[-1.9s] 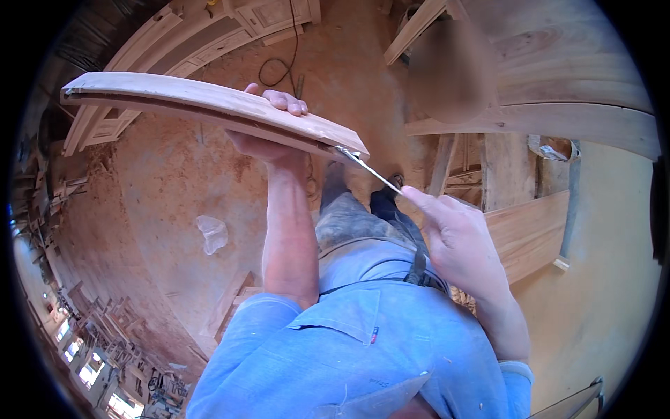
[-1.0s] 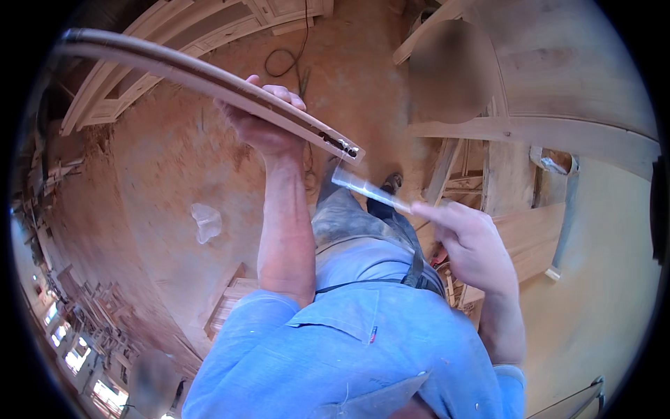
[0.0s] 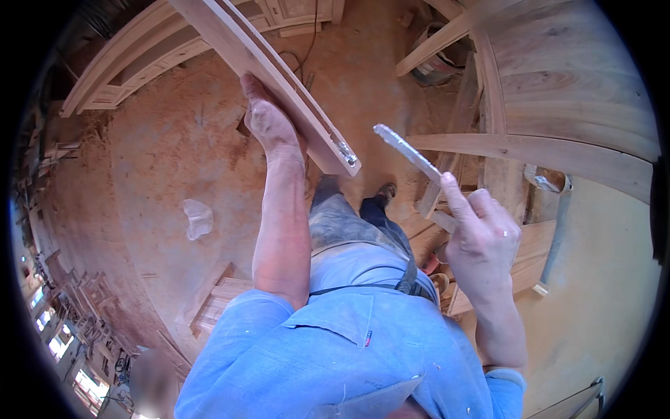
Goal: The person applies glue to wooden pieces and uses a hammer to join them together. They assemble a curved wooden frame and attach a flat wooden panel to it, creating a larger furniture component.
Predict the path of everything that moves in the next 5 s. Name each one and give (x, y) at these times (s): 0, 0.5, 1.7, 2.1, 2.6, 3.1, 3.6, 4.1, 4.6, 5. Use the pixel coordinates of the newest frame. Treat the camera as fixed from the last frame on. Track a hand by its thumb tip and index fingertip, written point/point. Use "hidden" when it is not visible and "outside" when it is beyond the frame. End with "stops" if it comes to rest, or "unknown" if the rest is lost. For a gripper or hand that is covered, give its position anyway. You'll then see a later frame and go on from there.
grooved wooden rail: (274, 86) (254, 76) (314, 112) (300, 125) (300, 132) (306, 127) (309, 129) (312, 129) (305, 70) (353, 10)
thin wooden glue stick: (424, 166) (453, 90) (433, 66) (458, 74) (424, 109) (422, 125) (434, 84) (411, 120) (513, 227) (522, 188)
left hand: (241, 77)/(270, 68) (226, 58)/(252, 55) (296, 114)/(300, 116) (283, 113)/(298, 132) (282, 120)/(303, 133) (293, 123)/(303, 132) (295, 117)/(312, 137) (303, 112)/(319, 135) (304, 49)/(318, 70) outside/(342, 20)
right hand: (465, 218)/(449, 178) (494, 169)/(488, 110) (479, 104)/(453, 78) (505, 148)/(477, 102) (431, 146)/(400, 110) (429, 158)/(391, 125) (454, 134)/(433, 95) (436, 172)/(413, 137) (504, 239)/(503, 225) (515, 197)/(512, 193)

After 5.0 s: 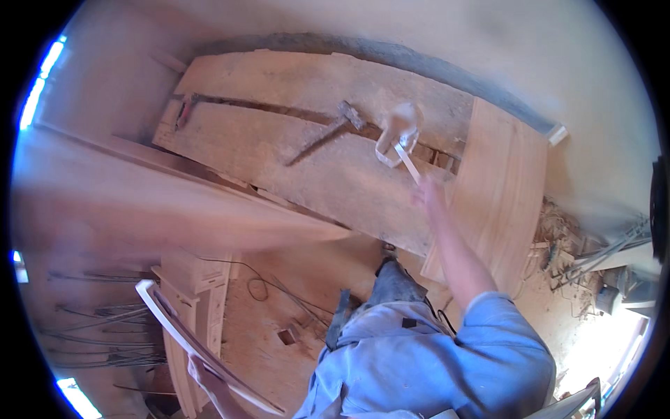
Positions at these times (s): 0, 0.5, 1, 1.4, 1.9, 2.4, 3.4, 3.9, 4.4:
grooved wooden rail: (197, 354) (163, 364) (126, 371) (90, 294) (102, 284) (124, 366) (75, 290) hidden hidden
hammer with wooden handle: (327, 136) (333, 130) (362, 117) (429, 161) (399, 415) (276, 363) outside (315, 381) (342, 358)
left hand: (188, 355)/(202, 354) (153, 374)/(168, 382) (123, 387)/(140, 391) (80, 301)/(92, 292) (84, 279)/(97, 273) (133, 364)/(145, 389) (68, 289)/(69, 280) unknown
right hand: (419, 183)/(417, 181) (316, 131)/(319, 125) (337, 109)/(341, 113) (425, 145)/(442, 111) (385, 378)/(403, 374) (271, 361)/(276, 344) (252, 401)/(265, 410) (314, 346)/(326, 357) (346, 327)/(351, 340)

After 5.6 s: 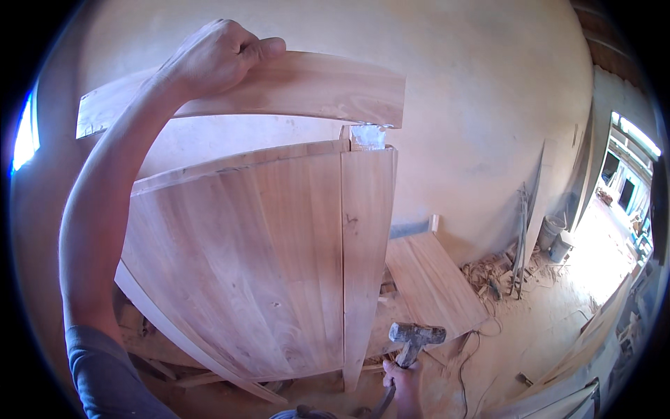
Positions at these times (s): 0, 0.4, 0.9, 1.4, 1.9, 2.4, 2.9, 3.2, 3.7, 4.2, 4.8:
grooved wooden rail: (246, 88) (218, 95) (224, 102) (227, 111) (165, 104) (184, 110) (177, 116) (174, 122) (151, 131) (143, 143) (157, 134)
hammer with wooden handle: (403, 362) (461, 291) (452, 52) (437, 41) (456, 52) (467, 50) (467, 51) (463, 48) (410, 14) (299, 10) (258, 20)
left hand: (279, 45)/(229, 71) (273, 52)/(241, 67) (282, 60)/(244, 73) (280, 74)/(240, 94) (61, 110)/(79, 115) (101, 108)/(113, 111) (97, 118)/(119, 116) (96, 121)/(116, 118) (75, 131)/(104, 109) (64, 155)/(105, 109) (76, 137)/(109, 107)
right hand: (386, 362)/(396, 365) (441, 292)/(454, 285) (467, 65)/(464, 61) (459, 59)/(449, 53) (473, 66)/(465, 58) (477, 60)/(470, 56) (478, 64)/(471, 59) (477, 60)/(473, 56) (428, 22)/(420, 14) (313, 12)/(314, 13) (277, 23)/(274, 25)

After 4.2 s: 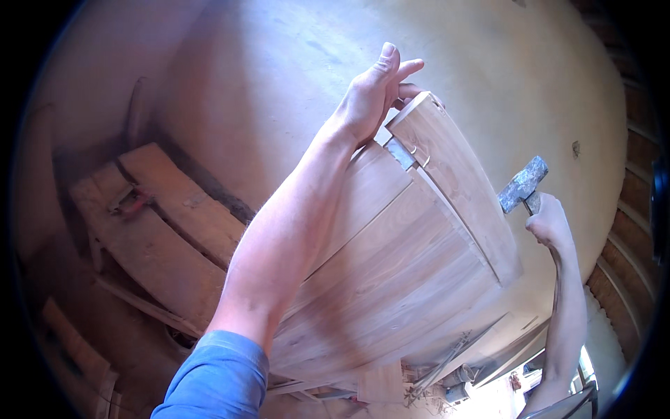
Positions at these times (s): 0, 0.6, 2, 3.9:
grooved wooden rail: (469, 186) (479, 196) (502, 247) (472, 209)
hammer with wooden handle: (534, 204) (530, 197) (507, 328) (589, 156)
left hand: (391, 44)/(410, 65) (411, 59)/(427, 80) (529, 226)/(505, 217) (527, 273)/(520, 263)
right hand: (538, 217)/(536, 213) (536, 216)/(531, 209) (519, 303)/(518, 309) (568, 137)/(575, 142)

